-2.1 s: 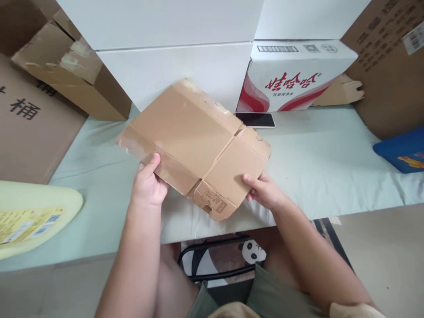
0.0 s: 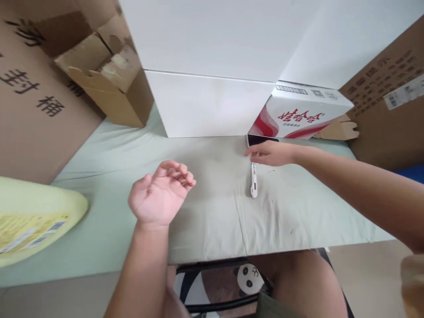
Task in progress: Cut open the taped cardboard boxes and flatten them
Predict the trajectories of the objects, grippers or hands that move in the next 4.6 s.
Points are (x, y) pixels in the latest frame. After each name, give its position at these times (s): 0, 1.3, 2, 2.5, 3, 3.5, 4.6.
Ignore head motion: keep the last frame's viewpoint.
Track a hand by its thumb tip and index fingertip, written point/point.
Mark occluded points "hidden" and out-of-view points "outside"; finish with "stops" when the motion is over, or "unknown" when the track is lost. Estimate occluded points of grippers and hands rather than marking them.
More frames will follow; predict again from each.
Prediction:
small taped cardboard box: (109, 81) (223, 190) (229, 193) stops
left hand: (151, 170)/(172, 168) (161, 175)/(180, 169) (202, 168)/(201, 153) (199, 169)/(204, 152) (197, 168)/(208, 156) (194, 165)/(194, 153) (196, 165)/(194, 160)
right hand: (254, 162)/(246, 157) (269, 210)/(269, 201) (273, 219)/(263, 203) (275, 223)/(265, 200) (268, 216)/(261, 205) (278, 205)/(262, 204) (273, 211)/(262, 205)

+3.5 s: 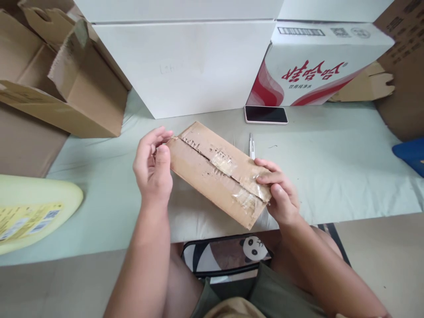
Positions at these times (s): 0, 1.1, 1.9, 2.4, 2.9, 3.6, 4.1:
small taped cardboard box: (220, 174) (220, 175) (224, 177) (204, 145) (233, 138) (222, 151) (209, 173)
left hand: (165, 146)/(166, 131) (172, 145)/(171, 140) (173, 149)/(184, 142) (145, 146)/(148, 139) (197, 160)/(201, 173) (195, 163)/(186, 135) (175, 155)/(160, 129)
right hand: (272, 184)/(254, 184) (265, 191)/(253, 186) (285, 172)/(269, 157) (269, 185)/(242, 166) (280, 198)/(256, 178) (248, 201)/(238, 181) (250, 206)/(244, 205)

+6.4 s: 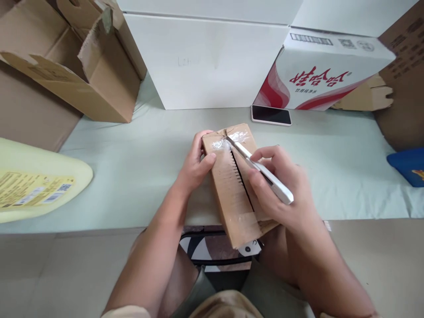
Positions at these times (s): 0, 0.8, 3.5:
small taped cardboard box: (237, 184) (237, 186) (234, 135)
left hand: (217, 155)/(213, 136) (217, 155)/(213, 136) (200, 140)/(205, 148)
right hand: (249, 170)/(250, 167) (249, 174)/(254, 175) (236, 175)/(236, 158)

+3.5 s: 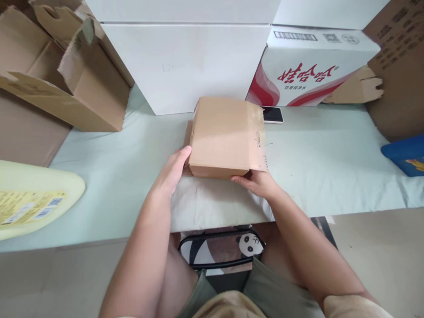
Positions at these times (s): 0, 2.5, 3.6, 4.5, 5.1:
small taped cardboard box: (225, 137) (203, 157) (203, 108) (310, 96) (357, 91)
right hand: (230, 177)/(230, 159) (267, 149)/(269, 162) (248, 166)/(245, 177) unknown

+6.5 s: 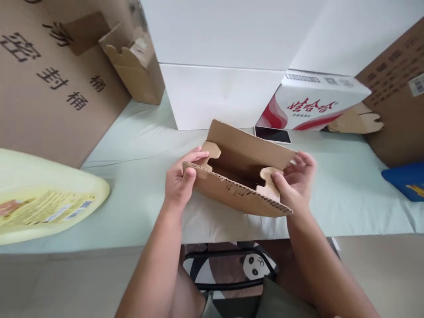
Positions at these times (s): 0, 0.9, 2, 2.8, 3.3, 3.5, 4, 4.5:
small taped cardboard box: (240, 172) (226, 182) (225, 175) (217, 188) (223, 188) stops
white utility knife: (268, 165) (268, 165) (268, 165) (267, 164) (261, 161) (256, 162) (261, 163) (247, 182)
left hand: (189, 167)/(206, 157) (196, 160)/(197, 151) (196, 151)/(188, 143) (204, 164)/(196, 149) (208, 163)/(200, 148) (209, 164)/(201, 149) stops
right hand: (270, 172)/(286, 158) (284, 178)/(271, 165) (273, 193)/(258, 186) (266, 176)/(264, 168) (265, 172)/(259, 170) (261, 172)/(254, 163) (265, 163)/(259, 158) (250, 192)/(239, 183)

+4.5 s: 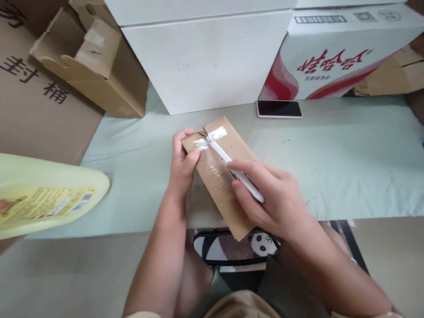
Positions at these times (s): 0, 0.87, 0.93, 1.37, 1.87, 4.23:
small taped cardboard box: (224, 175) (224, 176) (224, 176) (224, 175) (225, 182) (228, 138)
white utility knife: (235, 170) (235, 169) (237, 171) (237, 173) (276, 146) hidden
left hand: (200, 148)/(191, 134) (199, 149)/(192, 134) (199, 150)/(192, 134) (199, 150)/(192, 133) (171, 139)/(181, 148) (193, 141)/(191, 136)
right hand: (237, 181)/(225, 171) (243, 178)/(236, 178) (245, 179)/(238, 179) (244, 181)/(237, 178) (281, 174)/(277, 165) (269, 161)/(272, 160)

